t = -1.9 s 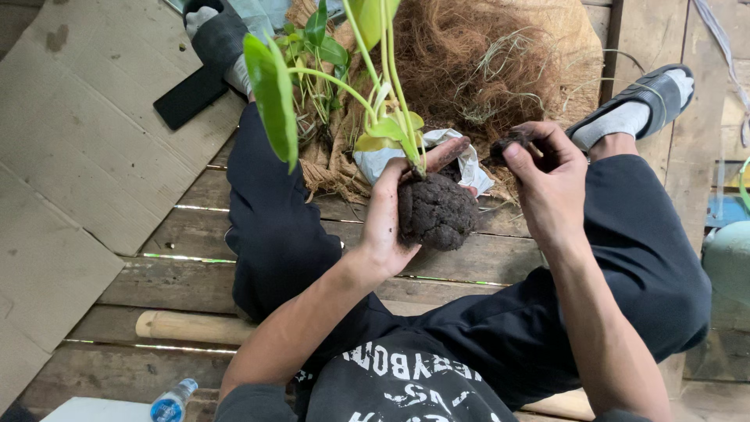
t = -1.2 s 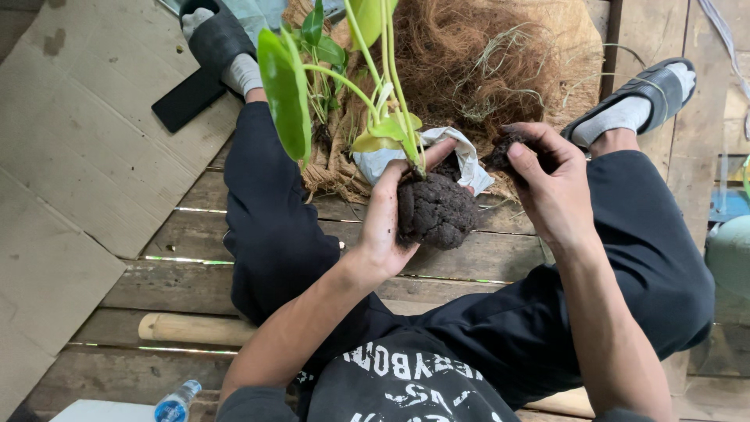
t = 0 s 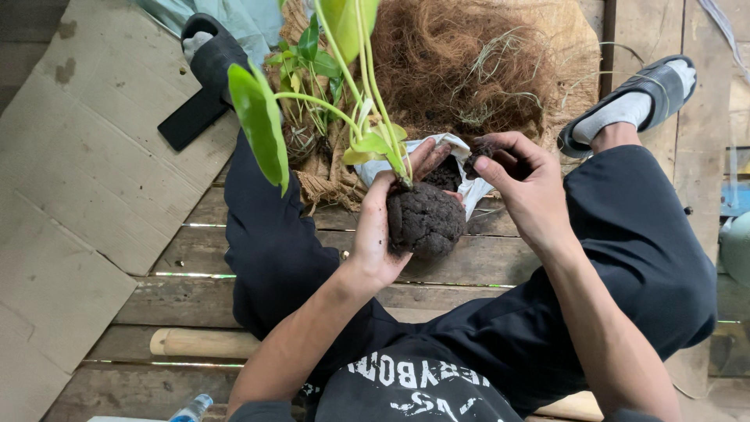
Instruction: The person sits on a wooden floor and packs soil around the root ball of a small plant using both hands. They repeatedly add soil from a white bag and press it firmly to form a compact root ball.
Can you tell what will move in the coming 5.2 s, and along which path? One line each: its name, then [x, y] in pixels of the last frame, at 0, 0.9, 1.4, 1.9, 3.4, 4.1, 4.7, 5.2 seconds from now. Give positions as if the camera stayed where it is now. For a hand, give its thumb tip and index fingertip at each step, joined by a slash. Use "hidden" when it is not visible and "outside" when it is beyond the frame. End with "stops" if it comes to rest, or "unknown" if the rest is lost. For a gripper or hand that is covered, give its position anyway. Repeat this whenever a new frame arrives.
leafy plant with soil root ball: [425, 219] [435, 226] [429, 216] [429, 216] [433, 221] [427, 215] [426, 217] [420, 199]
clump of dark soil: [482, 155] [476, 160] [484, 157] [491, 156] [484, 155] [496, 149] [488, 155] [487, 145]
left hand: [395, 165]/[435, 143] [412, 168]/[459, 162] [400, 161]/[451, 154] [399, 167]/[438, 149] [405, 165]/[451, 163] [400, 163]/[437, 145] [403, 167]/[443, 152] [394, 149]/[431, 140]
right hand: [478, 163]/[479, 146] [468, 175]/[473, 150] [487, 166]/[483, 143] [496, 154]/[496, 141] [488, 160]/[495, 142] [507, 144]/[506, 134] [493, 146]/[492, 137] [503, 135]/[493, 122]

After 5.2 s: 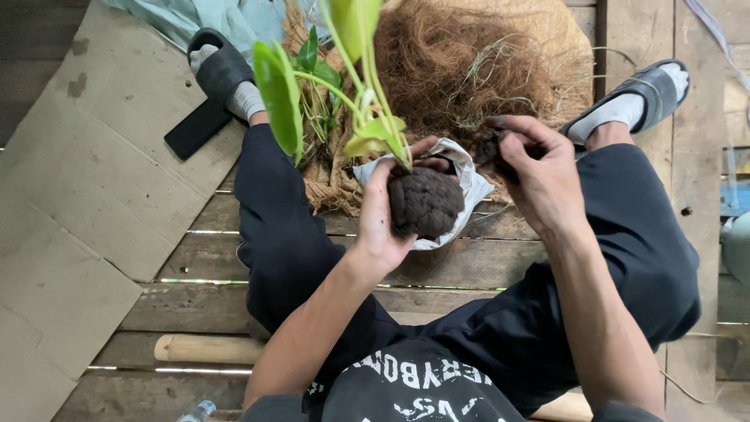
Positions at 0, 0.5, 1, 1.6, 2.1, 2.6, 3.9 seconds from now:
leafy plant with soil root ball: [424, 202] [387, 183] [396, 180] [395, 180] [398, 182] [401, 182] [390, 174]
clump of dark soil: [490, 148] [464, 153] [461, 144] [463, 149] [483, 135] [465, 151] [451, 155]
left hand: [397, 152]/[434, 143] [353, 140]/[384, 122] [367, 133]/[400, 127] [365, 134]/[399, 126] [366, 136]/[401, 128] [369, 141]/[402, 143] [343, 125]/[392, 133]
right hand: [505, 137]/[495, 124] [468, 164]/[461, 139] [457, 155]/[449, 135] [458, 160]/[456, 141] [485, 137]/[476, 118] [478, 138]/[465, 137] [461, 173]/[462, 142]

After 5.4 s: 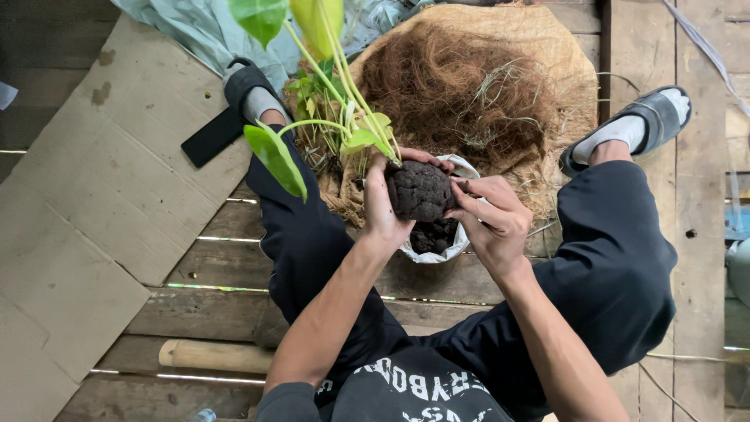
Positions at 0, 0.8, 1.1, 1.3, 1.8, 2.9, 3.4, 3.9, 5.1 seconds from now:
leafy plant with soil root ball: [418, 191] [418, 191] [418, 189] [418, 189] [416, 187] [416, 192] [420, 191] [423, 187] [444, 182]
left hand: [381, 146]/[421, 162] [386, 149]/[429, 161] [381, 148]/[423, 157] [381, 150]/[420, 160] [378, 148]/[417, 155] [380, 148]/[419, 159] [381, 147]/[421, 159] [384, 151]/[425, 157] [428, 162]/[439, 152]
right hand: [447, 212]/[454, 189] [450, 213]/[451, 191] [452, 209]/[461, 184] [447, 207]/[454, 189] [445, 215]/[447, 191] [446, 207]/[451, 186] [450, 201]/[450, 178] [450, 195]/[460, 160] [499, 165]/[488, 130]

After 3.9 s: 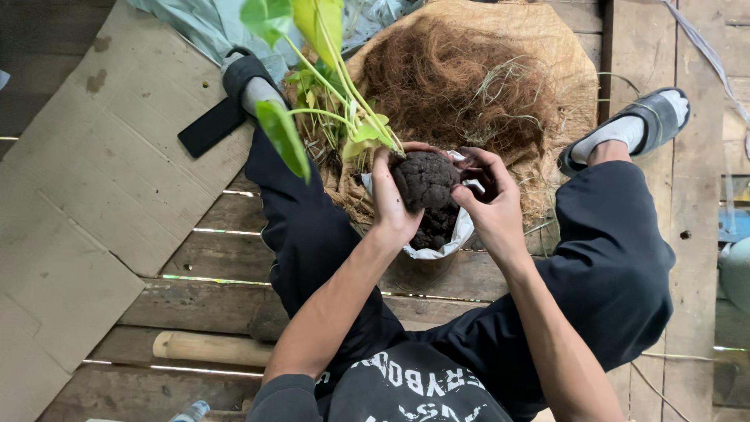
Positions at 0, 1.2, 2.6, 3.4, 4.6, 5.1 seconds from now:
leafy plant with soil root ball: [424, 181] [446, 176] [453, 188] [457, 191] stops
left hand: [386, 143]/[428, 150] [430, 155]/[441, 145] [421, 160]/[458, 157] [423, 165]/[445, 132] [425, 163]/[444, 132] [420, 159]/[467, 145]
right hand: [452, 189]/[463, 154] [502, 159]/[492, 124] [492, 158]/[472, 126] [494, 170]/[458, 152] [500, 158]/[466, 146] [510, 150]/[467, 134]

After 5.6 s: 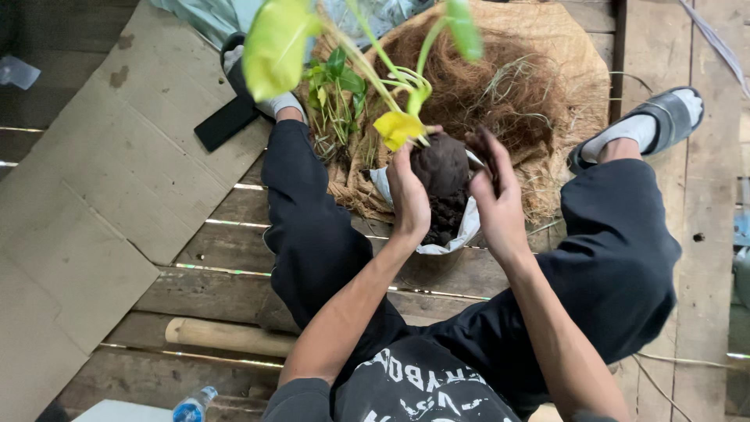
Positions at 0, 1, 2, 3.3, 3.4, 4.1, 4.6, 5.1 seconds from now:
leafy plant with soil root ball: [439, 165] [436, 178] [439, 165] [392, 139] [405, 142] [430, 159] stops
clump of dark soil: hidden hidden hidden hidden hidden [484, 151] [489, 154] [473, 167]
left hand: [401, 146]/[439, 137] [405, 146]/[437, 144] [411, 126]/[452, 128] [354, 104]/[397, 100] [370, 108]/[412, 106] [388, 125]/[430, 121] [387, 116]/[434, 117] [383, 116]/[436, 119]
right hand: [471, 171]/[485, 132] [509, 159]/[503, 142] [474, 205]/[477, 176] [484, 165]/[476, 159] [487, 169]/[480, 163] [502, 165]/[497, 127] [504, 172]/[497, 137] [473, 195]/[487, 143]

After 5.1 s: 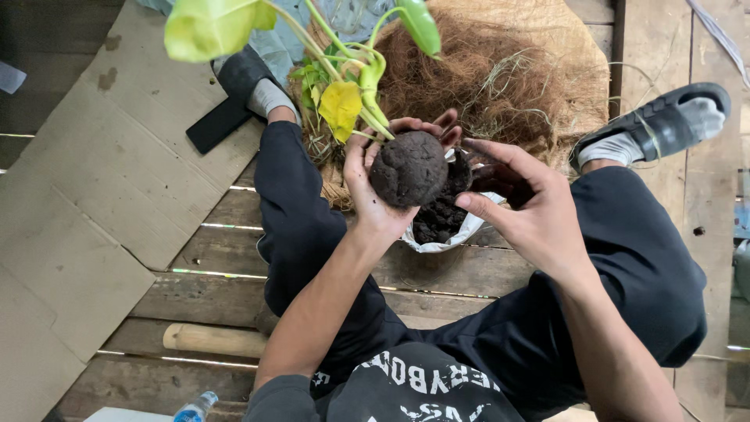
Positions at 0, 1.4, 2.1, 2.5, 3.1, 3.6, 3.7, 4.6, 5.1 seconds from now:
leafy plant with soil root ball: [409, 170] [404, 180] [396, 163] [396, 161] [401, 169] [399, 173] [398, 174] [387, 166] [397, 170]
left hand: [362, 124]/[416, 126] [366, 140]/[420, 140] [352, 127]/[402, 121] [350, 130]/[399, 120] [357, 134]/[407, 131] [347, 141]/[397, 135] [349, 144]/[399, 134] [333, 135]/[386, 127] [352, 137]/[401, 134]
right hand: [459, 204]/[472, 148] [444, 201]/[446, 160] [427, 195]/[433, 157] [445, 181]/[449, 148] [447, 184]/[449, 149] [455, 185]/[452, 153] [451, 187]/[450, 158] [444, 198]/[437, 173] [443, 191]/[441, 167]

